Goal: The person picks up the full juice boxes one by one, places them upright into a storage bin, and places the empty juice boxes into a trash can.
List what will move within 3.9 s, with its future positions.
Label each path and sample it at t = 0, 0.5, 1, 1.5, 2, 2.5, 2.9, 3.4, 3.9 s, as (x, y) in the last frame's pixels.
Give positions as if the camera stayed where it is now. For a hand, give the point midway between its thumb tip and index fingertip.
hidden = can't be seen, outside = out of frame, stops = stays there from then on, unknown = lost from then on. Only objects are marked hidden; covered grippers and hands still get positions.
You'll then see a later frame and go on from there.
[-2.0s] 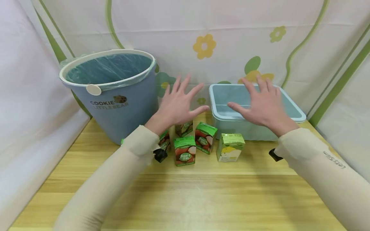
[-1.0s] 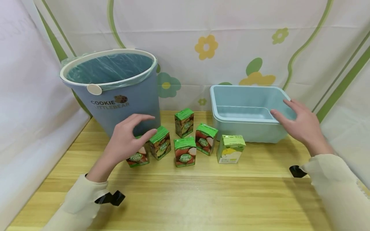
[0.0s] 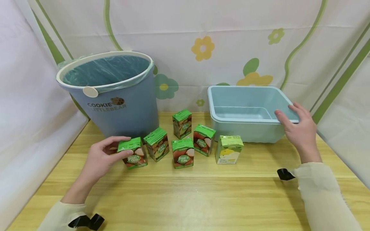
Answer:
red juice box with green top: (133, 153) (133, 153) (134, 151) (129, 140) (128, 129) (134, 118) (150, 110) (177, 103) (194, 99)
left hand: (129, 146) (126, 148) (124, 147) (117, 136) (118, 125) (123, 113) (140, 105) (168, 95) (185, 89)

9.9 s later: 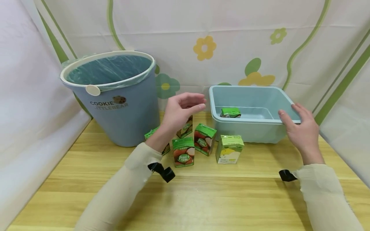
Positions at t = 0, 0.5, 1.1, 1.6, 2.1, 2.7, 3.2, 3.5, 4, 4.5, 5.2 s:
red juice box with green top: (183, 153) (183, 153) (183, 153) (184, 152) (183, 152) (185, 150) (183, 140) (182, 132) (185, 118) (198, 102) (215, 91)
left hand: (205, 101) (191, 124) (185, 140) (180, 147) (179, 147) (180, 144) (177, 133) (175, 126) (176, 110) (188, 95) (205, 83)

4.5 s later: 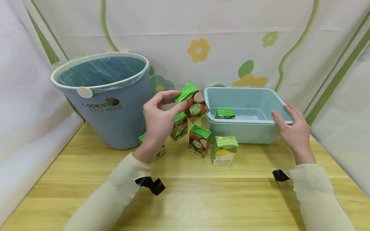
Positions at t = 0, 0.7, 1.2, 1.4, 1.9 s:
red juice box with green top: (193, 103) (210, 92) (217, 90) (220, 89) (222, 90)
left hand: (182, 96) (199, 85) (208, 82) (212, 81) (218, 81)

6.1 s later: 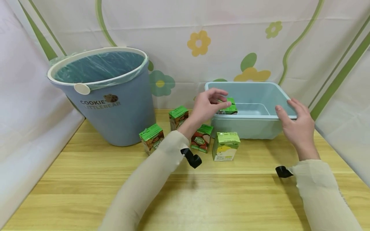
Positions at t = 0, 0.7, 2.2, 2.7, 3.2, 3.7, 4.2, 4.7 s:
yellow and light green juice box: (226, 146) (226, 146) (227, 146) (229, 148) (231, 148) (231, 148) (231, 147) (232, 142)
left hand: (231, 99) (232, 123) (229, 139) (231, 145) (230, 149) (229, 150) (228, 150) (228, 138)

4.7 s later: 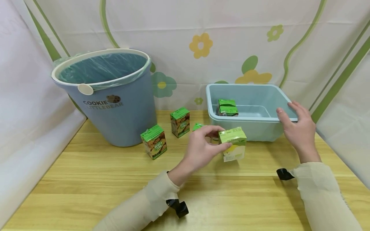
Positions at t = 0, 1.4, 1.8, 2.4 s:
yellow and light green juice box: (233, 144) (245, 94) (246, 95) (248, 99)
left hand: (229, 139) (237, 87) (242, 86) (247, 89)

